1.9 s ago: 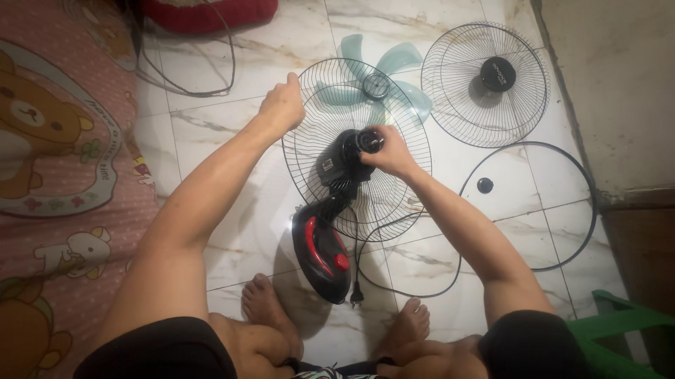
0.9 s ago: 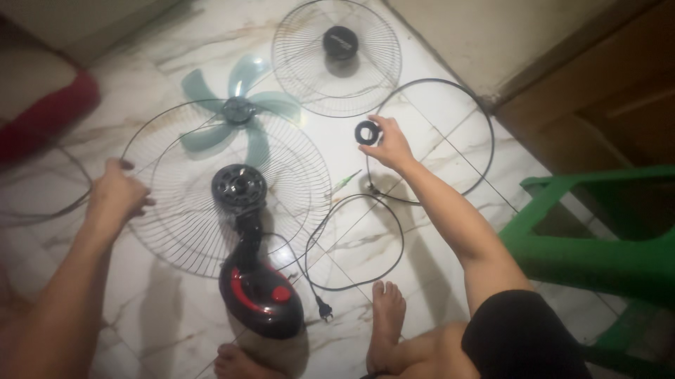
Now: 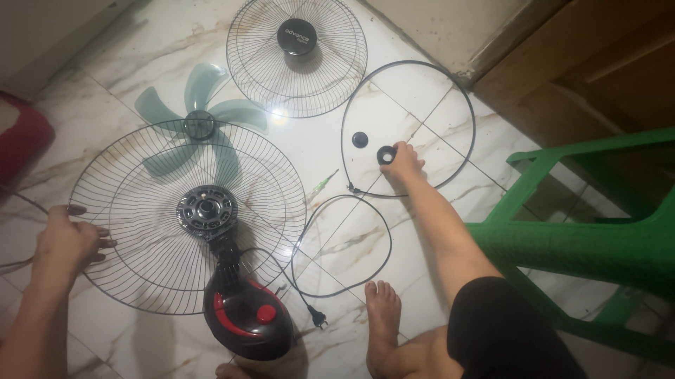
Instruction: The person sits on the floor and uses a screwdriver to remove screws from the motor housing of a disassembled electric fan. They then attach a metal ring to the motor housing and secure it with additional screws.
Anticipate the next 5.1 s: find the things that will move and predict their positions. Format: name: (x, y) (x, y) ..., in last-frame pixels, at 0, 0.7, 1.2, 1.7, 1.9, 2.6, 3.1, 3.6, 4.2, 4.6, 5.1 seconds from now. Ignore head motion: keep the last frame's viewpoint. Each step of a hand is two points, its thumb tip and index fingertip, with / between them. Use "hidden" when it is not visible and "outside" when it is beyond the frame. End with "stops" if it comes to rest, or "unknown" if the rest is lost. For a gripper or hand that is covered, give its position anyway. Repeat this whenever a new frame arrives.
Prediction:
rear wire grille with open hub: (192, 215) (200, 212) (187, 212) (179, 217) (178, 217) (193, 208) (192, 211) (187, 211) (147, 171) (69, 118) (51, 159)
left hand: (82, 225)/(80, 214) (97, 221)/(89, 206) (94, 218)/(88, 200) (100, 217)/(90, 198) (92, 204)/(87, 194) (209, 249)/(173, 200) (227, 254)/(225, 201) (217, 253)/(195, 193) (217, 246)/(200, 192) (225, 246)/(202, 192) (228, 244)/(199, 190)
right hand: (382, 171)/(396, 146) (329, 135)/(326, 131) (259, 195)/(255, 165) (290, 168)/(289, 169) (287, 171)/(291, 171) (286, 171)/(291, 170) (285, 173)/(290, 172) (286, 165)/(290, 164) (277, 128)/(278, 129) (237, 89)/(232, 94) (186, 125)/(185, 126)

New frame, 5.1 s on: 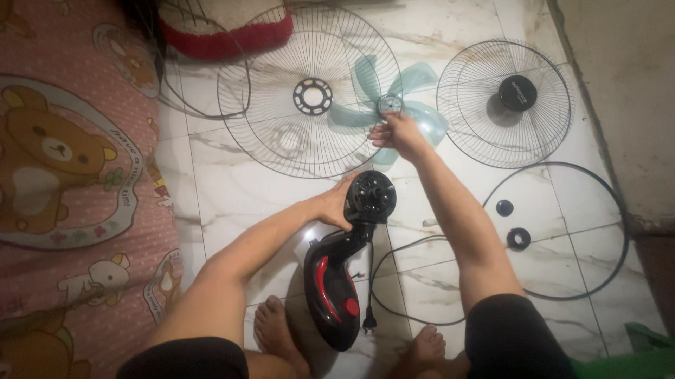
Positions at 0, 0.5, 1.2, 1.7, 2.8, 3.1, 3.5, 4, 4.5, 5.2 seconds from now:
rear wire grille with open hub: (310, 94) (305, 102) (311, 112) (305, 117) (294, 127) (294, 127) (294, 127) (294, 127) (294, 127) (303, 121)
translucent teal fan blade: (390, 106) (390, 106) (390, 106) (390, 106) (390, 106) (382, 109) (396, 113) (417, 110) stops
right hand: (388, 115)/(382, 114) (372, 133)/(369, 127) (376, 128)/(373, 124) (372, 129)/(363, 136) (464, 156)/(469, 135) (435, 135)/(440, 140) (450, 142)/(447, 143) (471, 144)/(469, 159) (371, 145)/(371, 149) (375, 138)/(373, 138)

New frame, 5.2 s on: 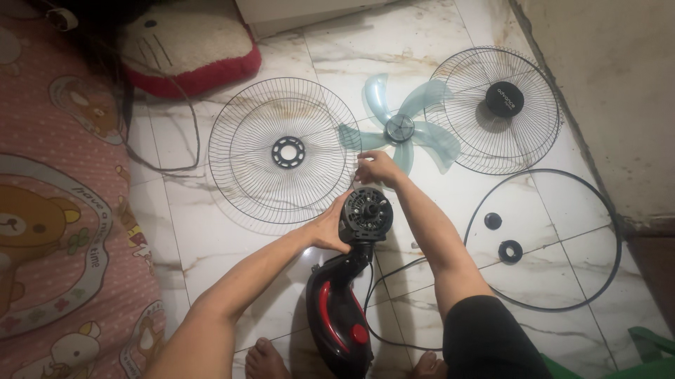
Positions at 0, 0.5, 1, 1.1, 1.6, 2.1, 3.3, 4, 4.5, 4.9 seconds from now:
small green screwdriver: (432, 249) (432, 249) (432, 249) (432, 249) (432, 249) (424, 258) (404, 254) (402, 252) stops
left hand: (349, 249)/(350, 190) (348, 249)/(349, 188) (353, 261)/(357, 193) (357, 262)/(358, 192) (359, 259)/(366, 201) (360, 261)/(366, 199) (362, 259)/(366, 193) (362, 260)/(365, 193) (365, 259)/(373, 203) (365, 261)/(368, 196)
right hand: (360, 160)/(358, 159) (400, 207)/(387, 194) (400, 255)/(386, 216) (393, 260)/(384, 219) (425, 229)/(431, 231) (422, 235)/(436, 238) (414, 221)/(419, 219) (412, 219)/(417, 218) (410, 220)/(412, 216) (410, 214)/(417, 225)

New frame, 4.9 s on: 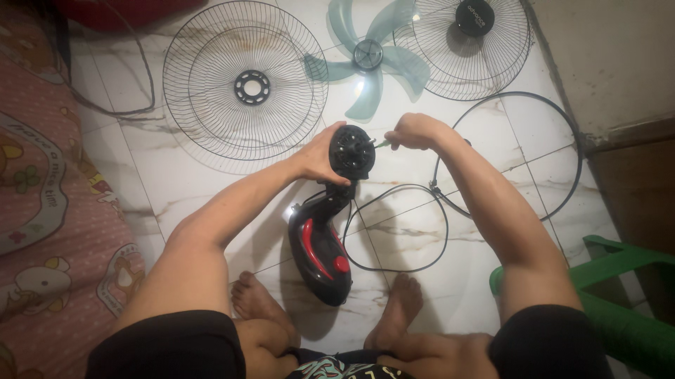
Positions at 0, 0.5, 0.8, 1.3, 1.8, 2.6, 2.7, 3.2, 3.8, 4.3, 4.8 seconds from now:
small green screwdriver: (384, 143) (379, 136) (378, 133) (385, 139) (380, 138) (373, 138) (374, 140) (368, 141) (372, 141) (349, 147) (357, 149)
right hand: (387, 136)/(394, 149) (391, 130)/(398, 146) (391, 132)/(394, 146) (384, 133)/(394, 146) (388, 142)/(390, 136) (389, 130)/(391, 116) (387, 134)/(388, 120) (391, 136)/(384, 112) (388, 137)/(381, 117) (381, 136)/(379, 114) (392, 142)/(386, 129)

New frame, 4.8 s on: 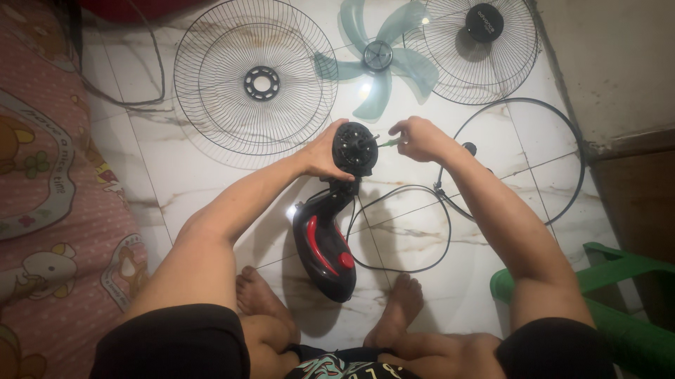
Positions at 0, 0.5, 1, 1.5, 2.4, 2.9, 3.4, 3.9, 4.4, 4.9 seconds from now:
small green screwdriver: (390, 142) (390, 142) (389, 145) (387, 146) (388, 143) (387, 145) (392, 138) (380, 132) stops
right hand: (397, 144)/(391, 131) (393, 146)/(402, 140) (393, 147)/(406, 146) (388, 141)/(404, 148) (401, 141)/(391, 139) (395, 146)/(401, 145) (411, 139)/(409, 134) (371, 151)/(374, 149) stops

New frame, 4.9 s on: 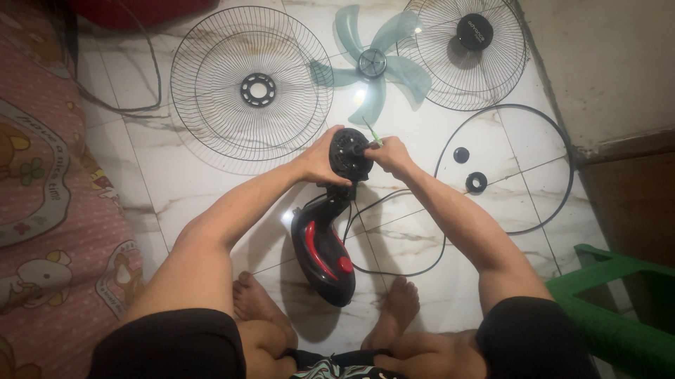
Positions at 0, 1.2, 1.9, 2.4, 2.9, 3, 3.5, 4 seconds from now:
small green screwdriver: (376, 137) (373, 135) (366, 136) (366, 136) (385, 139) (392, 140) (390, 143) (417, 119)
right hand: (367, 153)/(369, 155) (367, 154)/(369, 151) (364, 155)/(364, 150) (365, 147)/(365, 147) (382, 156)/(380, 153) (387, 154)/(387, 151) (392, 153)/(394, 152) (416, 127)/(424, 121)

